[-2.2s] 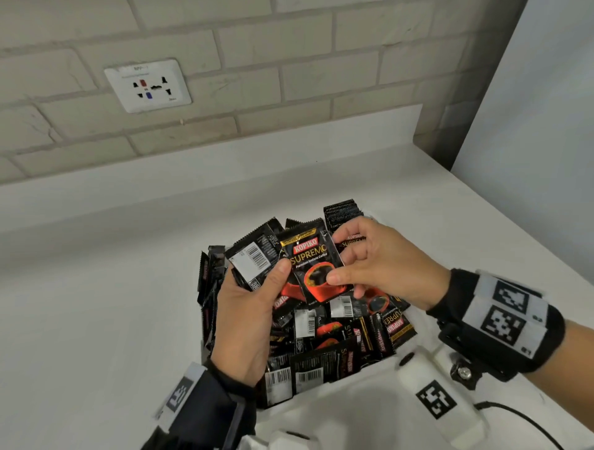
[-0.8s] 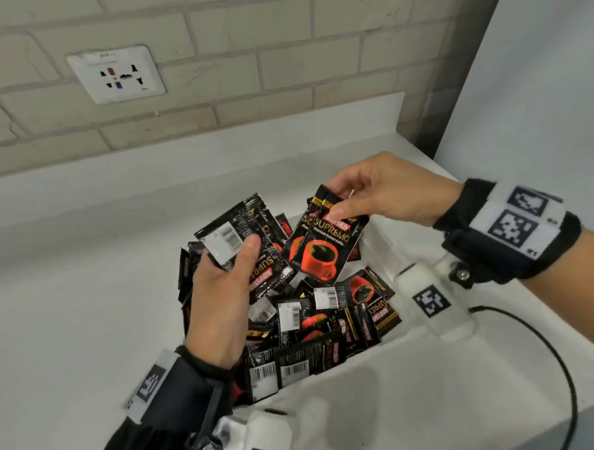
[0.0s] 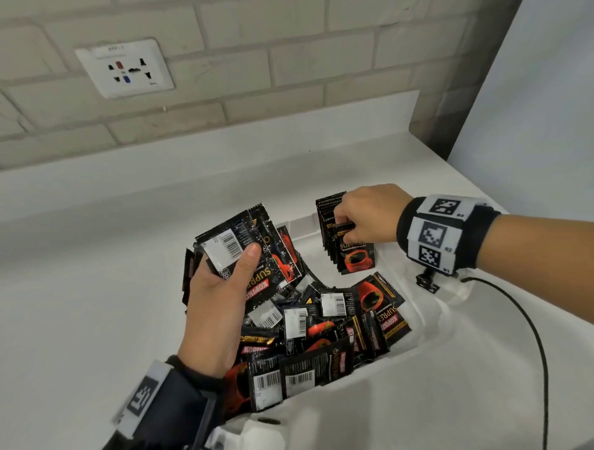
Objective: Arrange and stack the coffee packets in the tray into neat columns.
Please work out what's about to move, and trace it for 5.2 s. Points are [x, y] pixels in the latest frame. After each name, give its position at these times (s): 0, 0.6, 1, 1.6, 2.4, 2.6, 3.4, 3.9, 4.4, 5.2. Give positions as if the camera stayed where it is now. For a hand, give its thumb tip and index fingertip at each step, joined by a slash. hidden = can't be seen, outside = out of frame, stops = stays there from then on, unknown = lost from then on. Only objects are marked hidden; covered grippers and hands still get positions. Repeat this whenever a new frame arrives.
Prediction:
bunch of black coffee packets: [247, 253] [251, 255] [280, 251] [271, 257] [296, 275] [290, 276] [285, 277] [280, 276] stops
black Kopiko coffee packet: hidden hidden hidden [313, 251] [368, 238] [355, 244] [360, 238] [360, 256] [355, 257] [351, 251]
left hand: [260, 245]/[258, 228] [264, 245]/[263, 230] [281, 247]/[288, 234] [281, 248]/[284, 242] [296, 260]/[293, 254] [287, 260]/[286, 260] [281, 261]/[281, 256] [274, 260]/[277, 253] stops
right hand: [338, 231]/[337, 222] [339, 219]/[336, 201] [297, 253]/[302, 225] [320, 257]/[323, 240] [381, 228]/[366, 240] [366, 248]/[356, 246] [362, 228]/[365, 219] [352, 260]/[358, 237] [346, 250]/[355, 235] [342, 250]/[335, 205]

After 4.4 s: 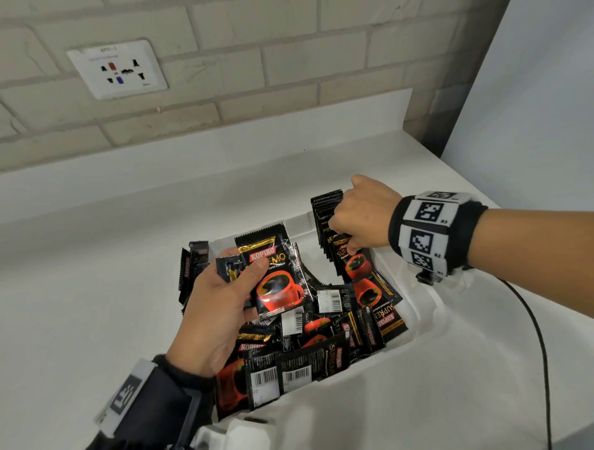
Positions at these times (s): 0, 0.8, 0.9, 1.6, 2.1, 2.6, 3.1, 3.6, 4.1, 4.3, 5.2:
bunch of black coffee packets: [271, 273] [274, 274] [274, 275] [288, 260] [293, 253] [306, 265] [311, 261] [341, 225] [352, 247] stops
left hand: [266, 258]/[266, 250] [269, 260]/[270, 252] [270, 261]/[270, 252] [290, 254]/[281, 234] [289, 257]/[283, 237] [302, 279]/[287, 241] [297, 264]/[300, 239] [339, 221]/[339, 197] [342, 250]/[327, 238] [347, 256]/[327, 247] [324, 235]/[307, 239]
right hand: [341, 248]/[350, 232] [338, 247]/[330, 203] [338, 249]/[329, 202] [302, 268]/[302, 250] [308, 272]/[311, 247] [321, 276]/[313, 237] [308, 275]/[312, 227] [333, 206]/[319, 189] [346, 235]/[341, 229] [344, 232]/[339, 223] [358, 316]/[347, 292]

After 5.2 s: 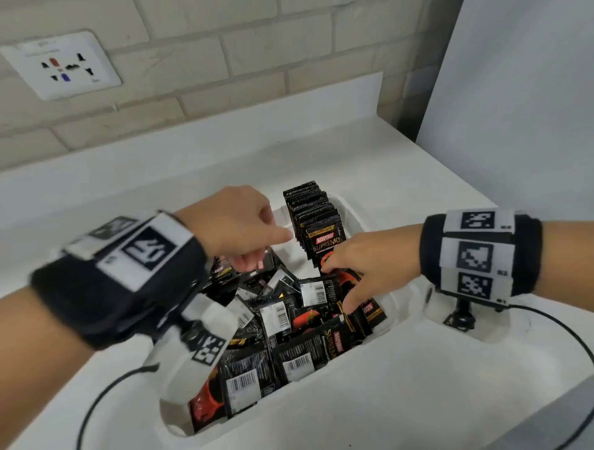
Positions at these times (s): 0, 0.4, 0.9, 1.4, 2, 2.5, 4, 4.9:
large bunch of black coffee packets: [320, 320] [316, 324] [315, 325] [312, 294] [223, 237] [229, 241] [243, 265] [208, 234]
black Kopiko coffee packet: hidden hidden hidden hidden [206, 200] [210, 209] [279, 148] [219, 239]
left hand: [294, 231]/[277, 236] [265, 311]/[257, 307] [303, 333]/[309, 277] [288, 317]/[280, 253] [226, 224]/[220, 216] [231, 228]/[219, 205] [250, 253]/[244, 245] [214, 225]/[183, 202]
right hand: [335, 311]/[324, 286] [328, 337]/[323, 298] [325, 331]/[319, 308] [319, 289]/[301, 265] [234, 242]/[225, 218] [293, 201]/[301, 164] [324, 141]/[316, 141] [274, 248]/[241, 239]

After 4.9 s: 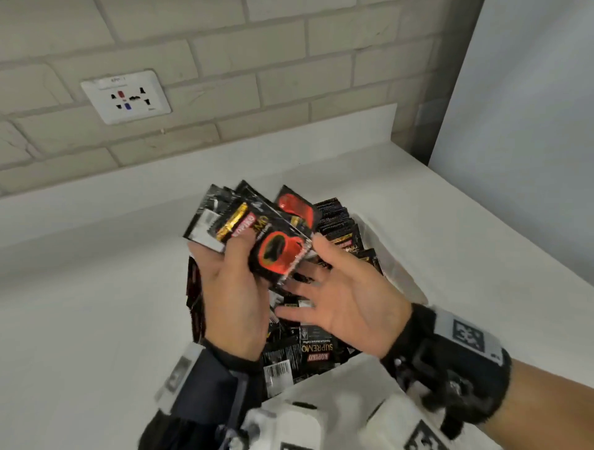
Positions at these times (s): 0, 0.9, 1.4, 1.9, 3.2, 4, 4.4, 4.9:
large bunch of black coffee packets: [255, 232] [269, 256] [253, 259] [254, 257] [217, 261] [237, 262] [242, 269] [264, 256]
black Kopiko coffee packet: [262, 238] [271, 266] [255, 263] [256, 259] hidden hidden hidden hidden
black Kopiko coffee packet: [295, 209] [305, 219] [325, 213] [303, 207] [230, 266] [248, 269] [255, 276] [290, 260]
black Kopiko coffee packet: [363, 280] [363, 280] [363, 280] [363, 280] [362, 278] [339, 262] [337, 260] hidden
left hand: [258, 226]/[235, 206] [268, 254]/[253, 233] [258, 254]/[244, 243] [258, 248]/[216, 208] [220, 248]/[192, 222] [243, 258]/[229, 233] [250, 261]/[237, 231] [270, 241]/[258, 217]
right hand: [313, 241]/[277, 240] [316, 215]/[317, 211] [347, 201]/[347, 192] [330, 202]/[344, 176] [376, 294]/[379, 296] [352, 283]/[348, 287] [341, 265]/[337, 276] [283, 267]/[300, 232]

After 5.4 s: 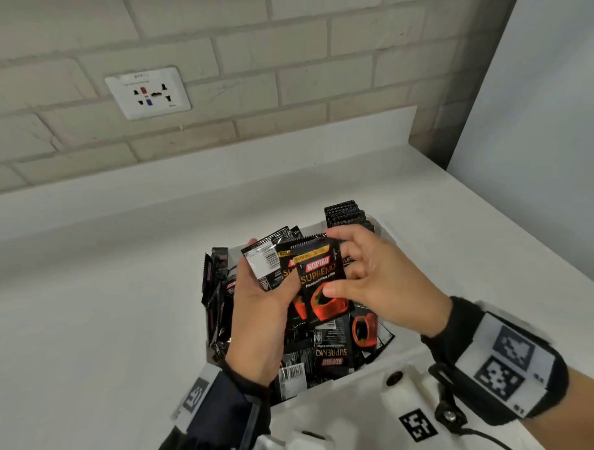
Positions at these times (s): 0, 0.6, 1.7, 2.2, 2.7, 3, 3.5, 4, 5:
large bunch of black coffee packets: [277, 269] [290, 278] [279, 276] [272, 277] [282, 279] [279, 274] [292, 261] [282, 259] [304, 274]
black Kopiko coffee packet: [321, 280] [332, 283] [375, 261] [369, 260] [373, 265] [375, 274] stops
black Kopiko coffee packet: hidden hidden [269, 270] [262, 272] [272, 274] [268, 267] [304, 261] [328, 260] [366, 221]
left hand: [307, 265]/[283, 235] [309, 276]/[309, 256] [288, 276]/[281, 243] [280, 280]/[276, 247] [292, 277]/[287, 245] [282, 262]/[281, 244] [308, 254]/[302, 229] [310, 269]/[307, 243] [317, 278]/[317, 264]
right hand: [316, 288]/[314, 228] [316, 274]/[326, 243] [371, 252]/[365, 244] [365, 245]/[366, 236] [366, 244]/[359, 219] [357, 213]/[356, 202] [298, 275]/[303, 247] [328, 268]/[335, 248] [361, 227]/[368, 214]

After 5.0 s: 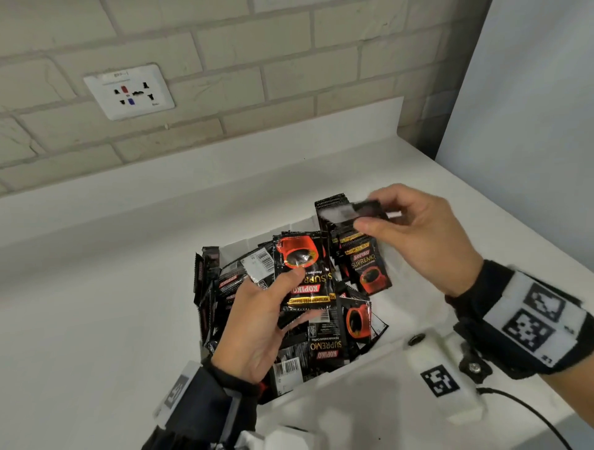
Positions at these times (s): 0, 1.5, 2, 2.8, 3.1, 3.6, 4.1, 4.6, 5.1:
large bunch of black coffee packets: [295, 269] [286, 270] [285, 254] [297, 297] [272, 258] [273, 258] [287, 276] [288, 270] [294, 242]
black Kopiko coffee packet: [353, 212] [368, 271] stops
small stack of black Kopiko coffee packets: [304, 271] [292, 272] [310, 257] [330, 286] [298, 260] [339, 221] [310, 255] [317, 257] [328, 238]
left hand: [308, 272]/[308, 258] [296, 275]/[303, 271] [313, 260]/[304, 235] [310, 258]/[329, 262] [295, 266]/[292, 253] [260, 246]/[276, 239] [271, 249]/[305, 240] [297, 261]/[318, 243] [321, 254]/[321, 224]
right hand: [349, 219]/[355, 206] [375, 256]/[391, 261] [304, 272]/[306, 265] [325, 271]/[300, 265] [291, 234]/[303, 196] [351, 224]/[337, 216] [315, 253]/[311, 235] [318, 252]/[323, 243] [323, 223]/[313, 188]

